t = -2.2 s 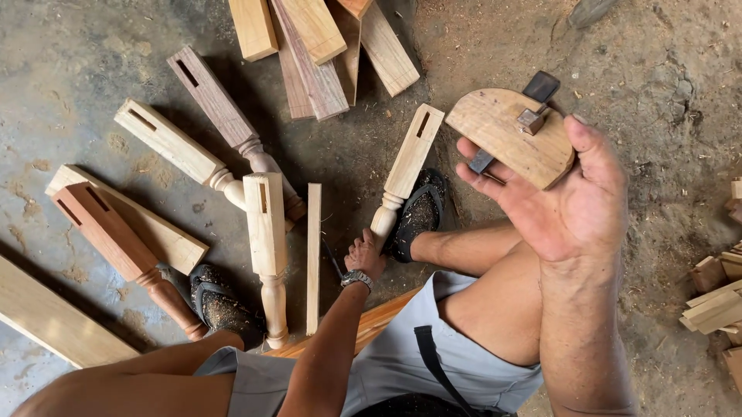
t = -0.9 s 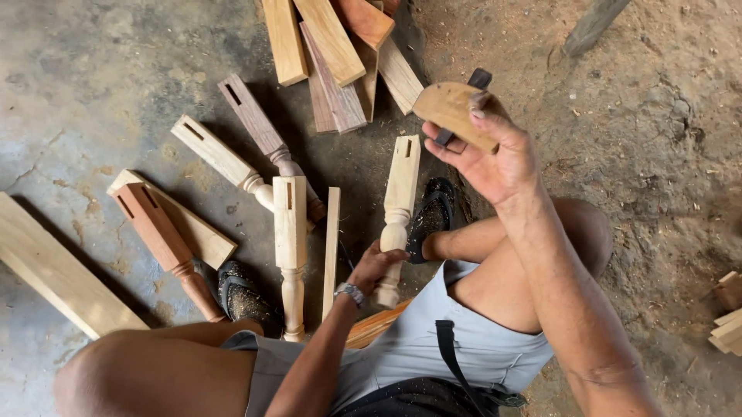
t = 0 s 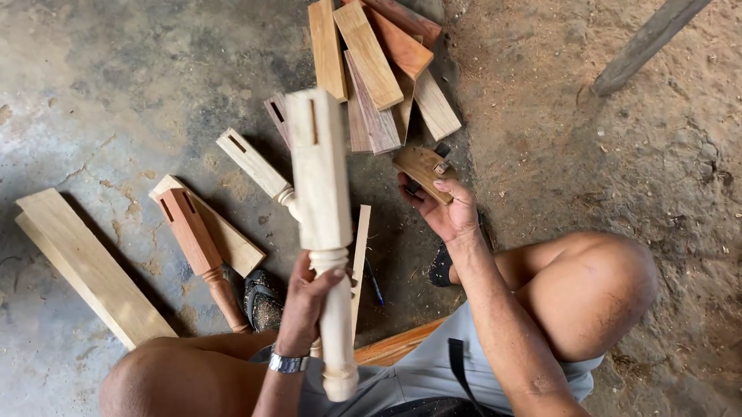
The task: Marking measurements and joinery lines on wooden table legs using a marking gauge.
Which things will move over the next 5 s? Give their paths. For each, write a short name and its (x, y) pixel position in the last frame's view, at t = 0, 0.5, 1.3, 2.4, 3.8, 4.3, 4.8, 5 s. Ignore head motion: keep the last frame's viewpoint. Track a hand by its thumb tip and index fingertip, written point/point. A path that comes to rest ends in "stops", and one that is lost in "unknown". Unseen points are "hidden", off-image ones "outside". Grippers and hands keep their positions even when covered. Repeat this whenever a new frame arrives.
wooden marking gauge: (424, 173) (395, 197) (418, 206) (410, 198) (416, 178) (412, 182) (406, 185) (389, 202)
pale turned table leg: (327, 232) (332, 242) (276, 242) (283, 241) (313, 245) (313, 245) (313, 244) (310, 240)
left hand: (340, 272)/(328, 247) (342, 273)/(341, 246) (298, 272)/(295, 252) (303, 261)/(299, 249) (331, 274)/(322, 251) (332, 274)/(324, 251) (333, 270)/(322, 246) (333, 262)/(324, 242)
right hand: (440, 184)/(420, 159) (407, 202)/(396, 186) (409, 228)/(424, 201) (405, 207)/(408, 191) (418, 182)/(445, 163) (416, 185)/(447, 167) (411, 186)/(433, 163) (395, 198)/(411, 172)

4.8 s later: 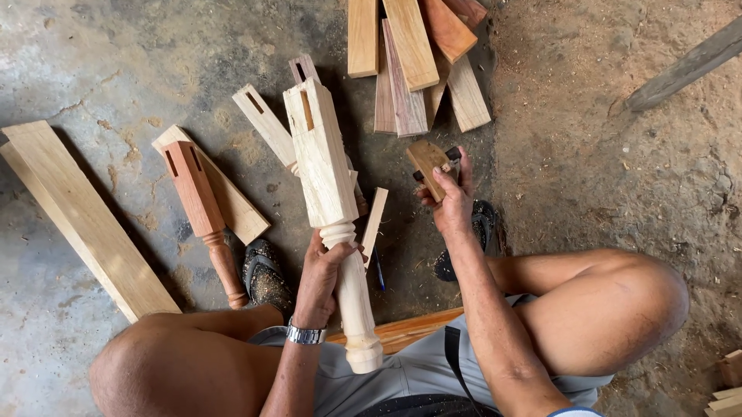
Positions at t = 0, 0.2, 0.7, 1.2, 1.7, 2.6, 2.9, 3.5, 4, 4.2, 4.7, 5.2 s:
wooden marking gauge: (432, 167) (412, 183) (397, 220) (387, 212) (390, 192) (436, 149) (530, 91) (429, 148) (416, 158) (417, 158) (418, 164) (418, 167)
pale turned table leg: (334, 218) (331, 212) (329, 208) (327, 221) (333, 214) (354, 227) (364, 239) (377, 271) stops
left hand: (353, 247)/(342, 221) (354, 238)/(343, 217) (350, 238)/(342, 210) (340, 235)/(352, 225) (348, 228)/(353, 213) (370, 259)/(346, 220) (376, 279)/(339, 215) (392, 299)/(350, 238) (395, 295)/(355, 236) stops
right hand: (439, 169)/(462, 147) (421, 179)/(439, 155) (429, 223)/(398, 208) (434, 208)/(397, 211) (402, 207)/(394, 206) (443, 166)/(443, 163) (540, 111)/(531, 98) (455, 131)/(439, 115) (440, 139)/(431, 134) (444, 141)/(435, 131) (441, 141)/(423, 136) (440, 144)/(427, 141)

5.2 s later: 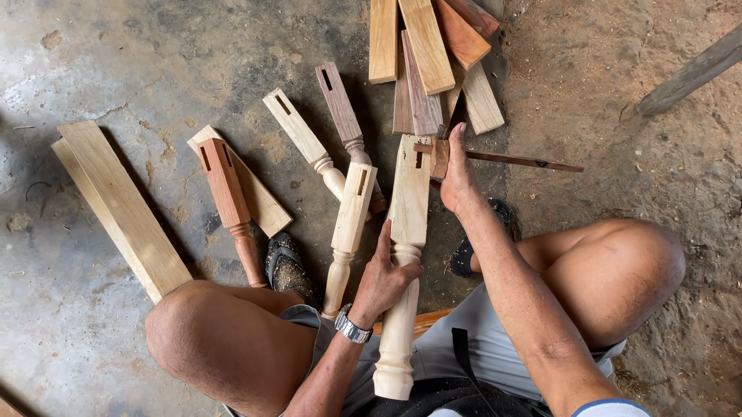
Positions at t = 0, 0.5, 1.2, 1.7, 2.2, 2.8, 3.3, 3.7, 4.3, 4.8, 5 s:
wooden marking gauge: (441, 158) (442, 160) (512, 114) (598, 128) (592, 110) (575, 119) (564, 124) (543, 131) (517, 137) (470, 207) (476, 207)
pale turned table leg: (406, 250) (408, 248) (427, 234) (439, 234) (434, 227) stops
pale wooden rail board: (388, 238) (388, 238) (388, 238) (388, 238) (388, 238) (382, 242) (375, 190) (371, 191) (379, 206) (424, 270) (426, 270)
left hand: (420, 271)/(384, 219) (420, 269)/(386, 219) (432, 252)/(408, 208) (440, 257)/(419, 231) (427, 251)/(417, 234) (382, 255)/(372, 246) (347, 183)/(381, 195) (367, 186)/(364, 175) (385, 196)/(381, 180) (438, 247)/(443, 254) (439, 251)/(434, 247)
right hand: (463, 132)/(449, 136) (463, 136)/(450, 142) (535, 98)/(528, 98) (635, 141)/(601, 136) (653, 133)/(612, 113) (625, 118)/(569, 123) (619, 117)/(551, 107) (595, 118)/(528, 109) (553, 131)/(516, 123) (471, 192)/(472, 193) (463, 197)/(465, 196)

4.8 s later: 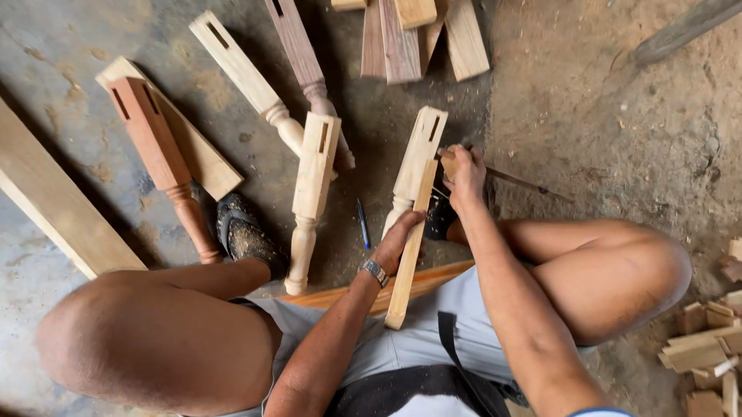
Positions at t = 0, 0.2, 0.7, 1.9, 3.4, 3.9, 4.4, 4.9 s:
wooden marking gauge: (456, 164) (462, 164) (460, 167) (463, 168) (457, 164) (480, 126) (456, 151) (452, 158)
pale wooden rail board: (412, 243) (414, 244) (416, 244) (419, 245) (416, 241) (420, 199) (411, 173) (435, 144)
left hand: (423, 212)/(426, 217) (425, 217)/(416, 209) (428, 217)/(413, 211) (432, 222)/(417, 212) (426, 215)/(418, 207) (423, 210)/(412, 178) (400, 203)/(402, 148) (397, 112)/(428, 113)
right hand: (459, 148)/(459, 148) (449, 154)/(450, 152) (454, 155)/(465, 148) (453, 154)/(468, 150) (449, 152)/(455, 141) (503, 110)/(482, 108) (473, 144)/(467, 125) (457, 146)/(461, 119)

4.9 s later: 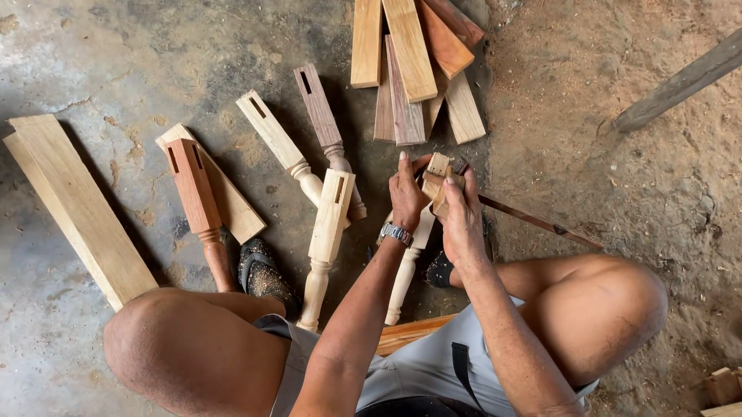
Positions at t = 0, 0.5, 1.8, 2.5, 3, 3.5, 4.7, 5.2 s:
wooden marking gauge: (450, 192) (447, 191) (439, 179) (441, 196) (449, 180) (446, 173) (444, 177) (436, 221)
pale wooden rail board: (435, 180) (434, 173) (423, 184) (424, 185) (427, 196) (424, 196) (422, 212) (410, 213)
left hand: (403, 156)/(430, 158) (407, 149)/(431, 153) (410, 164)/(414, 161) (399, 165)/(416, 169) (402, 176)/(422, 176) (401, 178)/(422, 177) (401, 196)/(420, 194) (407, 205)/(390, 205)
right hand: (453, 181)/(457, 161) (456, 181)/(460, 162) (438, 175)/(447, 153) (437, 195)/(443, 172) (453, 176)/(454, 159) (447, 169)/(454, 153) (449, 171)/(441, 171) (439, 216)/(438, 197)

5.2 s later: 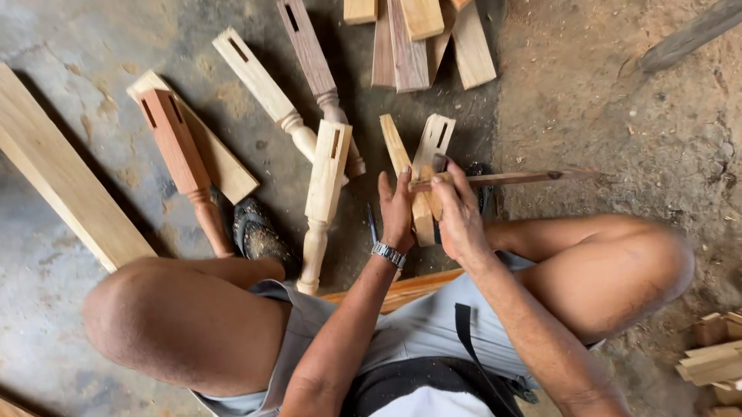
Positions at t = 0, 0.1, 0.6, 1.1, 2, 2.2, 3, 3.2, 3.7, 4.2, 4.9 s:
wooden marking gauge: (436, 188) (434, 191) (434, 210) (431, 204) (435, 210) (432, 213) (432, 238) (475, 214) (504, 174) (479, 181) (465, 191)
pale wooden rail board: (407, 180) (406, 174) (406, 174) (403, 173) (406, 170) (403, 171) (399, 173) (396, 164) (402, 118) (400, 110) (387, 109)
left hand: (404, 170)/(385, 171) (403, 178)/(390, 184) (402, 184)/(411, 191) (401, 181)/(423, 191) (403, 180)/(411, 183) (400, 182)/(410, 184) (392, 180)/(412, 184) (382, 174)/(415, 193) (389, 165)/(407, 166) (400, 170)/(383, 140) (391, 173)/(387, 146)
right hand: (439, 182)/(437, 161) (435, 187)/(435, 166) (429, 206)/(434, 186) (425, 202)/(430, 182) (431, 213)/(435, 189) (427, 212)/(436, 191) (430, 244)/(433, 216) (482, 217)/(476, 191) (526, 158)/(518, 139) (493, 168)/(491, 149) (467, 183)/(469, 164)

